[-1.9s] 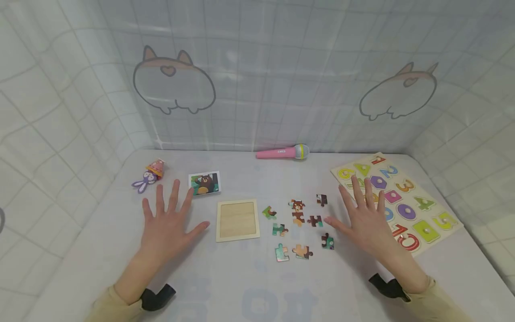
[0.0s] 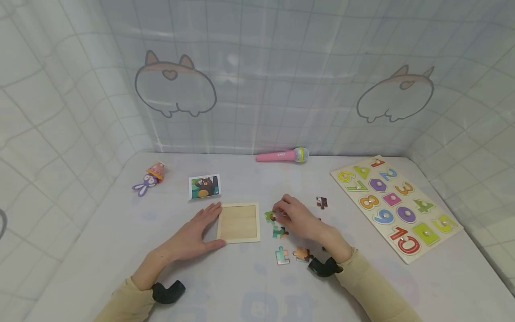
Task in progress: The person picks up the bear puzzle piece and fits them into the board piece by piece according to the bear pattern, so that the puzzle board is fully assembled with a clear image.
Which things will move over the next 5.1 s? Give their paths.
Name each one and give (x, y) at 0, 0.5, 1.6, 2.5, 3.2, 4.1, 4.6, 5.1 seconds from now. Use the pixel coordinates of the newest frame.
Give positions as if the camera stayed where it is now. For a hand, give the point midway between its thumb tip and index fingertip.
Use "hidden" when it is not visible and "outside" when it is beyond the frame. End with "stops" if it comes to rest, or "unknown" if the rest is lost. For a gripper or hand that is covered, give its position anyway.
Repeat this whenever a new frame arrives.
light green corner puzzle piece: (270, 216) (271, 217) (263, 213) (238, 213) (231, 214) (230, 212) stops
right hand: (268, 217) (269, 219) (260, 215) (235, 213) (228, 216) (226, 210) (227, 210) (244, 209)

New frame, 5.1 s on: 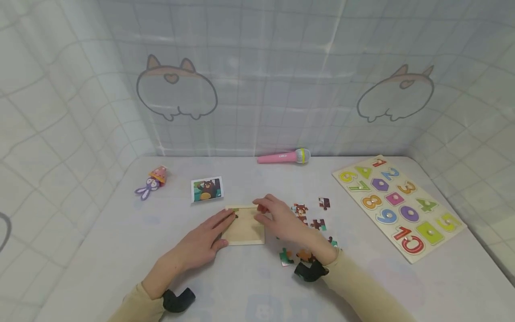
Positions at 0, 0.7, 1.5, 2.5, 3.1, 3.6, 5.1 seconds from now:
bear face puzzle piece: (300, 209) (300, 209) (300, 208) (299, 205) (300, 205) (299, 203) (253, 207)
right hand: (247, 210) (297, 205) (295, 209) (297, 207) (296, 207) (296, 207) (249, 211)

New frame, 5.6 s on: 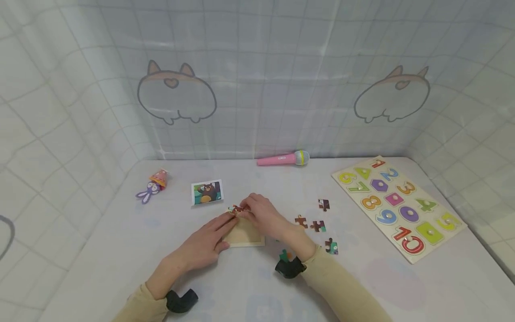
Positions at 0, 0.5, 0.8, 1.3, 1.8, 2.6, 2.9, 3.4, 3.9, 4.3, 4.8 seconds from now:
bear face puzzle piece: (236, 210) (241, 213) (242, 214) (244, 215) stops
right hand: (232, 213) (237, 217) (239, 216) (239, 217) (238, 218) (241, 213) (241, 213) (241, 213) (242, 213) (263, 211) (296, 207)

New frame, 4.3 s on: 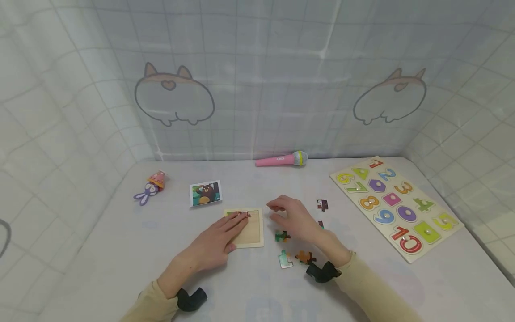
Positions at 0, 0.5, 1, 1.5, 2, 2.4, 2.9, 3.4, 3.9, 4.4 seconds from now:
right hand: (261, 212) (295, 208) (311, 205) (318, 204) (318, 205) (318, 206) (318, 207) (319, 207) (320, 204) (317, 203)

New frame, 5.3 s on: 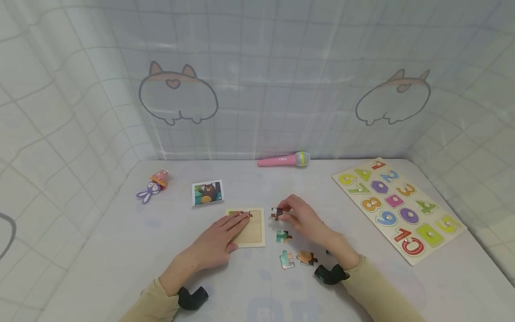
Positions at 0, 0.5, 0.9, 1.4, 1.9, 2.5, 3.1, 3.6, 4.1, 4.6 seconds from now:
dark brown corner puzzle piece: (276, 213) (254, 216) stops
right hand: (271, 215) (249, 218) (248, 216) (249, 217) (248, 217) (249, 217) (250, 217) (253, 214) (260, 213) (279, 226)

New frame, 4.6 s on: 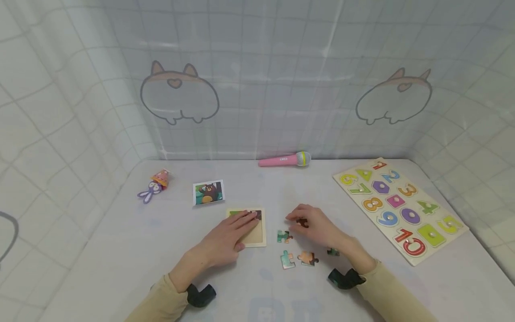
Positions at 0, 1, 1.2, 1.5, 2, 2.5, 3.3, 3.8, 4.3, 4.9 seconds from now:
teal green edge puzzle piece: (284, 236) (283, 236) (283, 237) (283, 237) (283, 237) (284, 237) (248, 232) (236, 229) stops
left hand: (243, 233) (243, 234) (243, 234) (243, 235) (239, 233) (227, 235) stops
right hand: (280, 226) (278, 241) (278, 241) (278, 241) (278, 242) (278, 242) (243, 235) (230, 233) stops

